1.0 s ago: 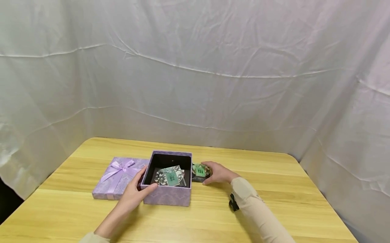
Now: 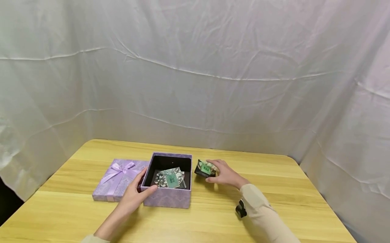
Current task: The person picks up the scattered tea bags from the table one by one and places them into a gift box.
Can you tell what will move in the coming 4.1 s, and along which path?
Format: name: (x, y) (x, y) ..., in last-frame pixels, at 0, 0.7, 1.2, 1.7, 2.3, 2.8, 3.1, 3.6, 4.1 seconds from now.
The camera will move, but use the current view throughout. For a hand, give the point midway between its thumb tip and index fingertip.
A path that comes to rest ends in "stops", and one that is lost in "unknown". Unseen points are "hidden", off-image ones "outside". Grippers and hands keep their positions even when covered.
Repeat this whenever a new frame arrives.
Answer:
green and black tea bag: (206, 169) (207, 170) (208, 171) (206, 169) (198, 165) (185, 165) (180, 167) (174, 169) (173, 170)
right hand: (207, 170) (209, 171) (210, 172) (208, 169) (200, 166) (187, 165) (182, 167) (175, 169) (174, 170)

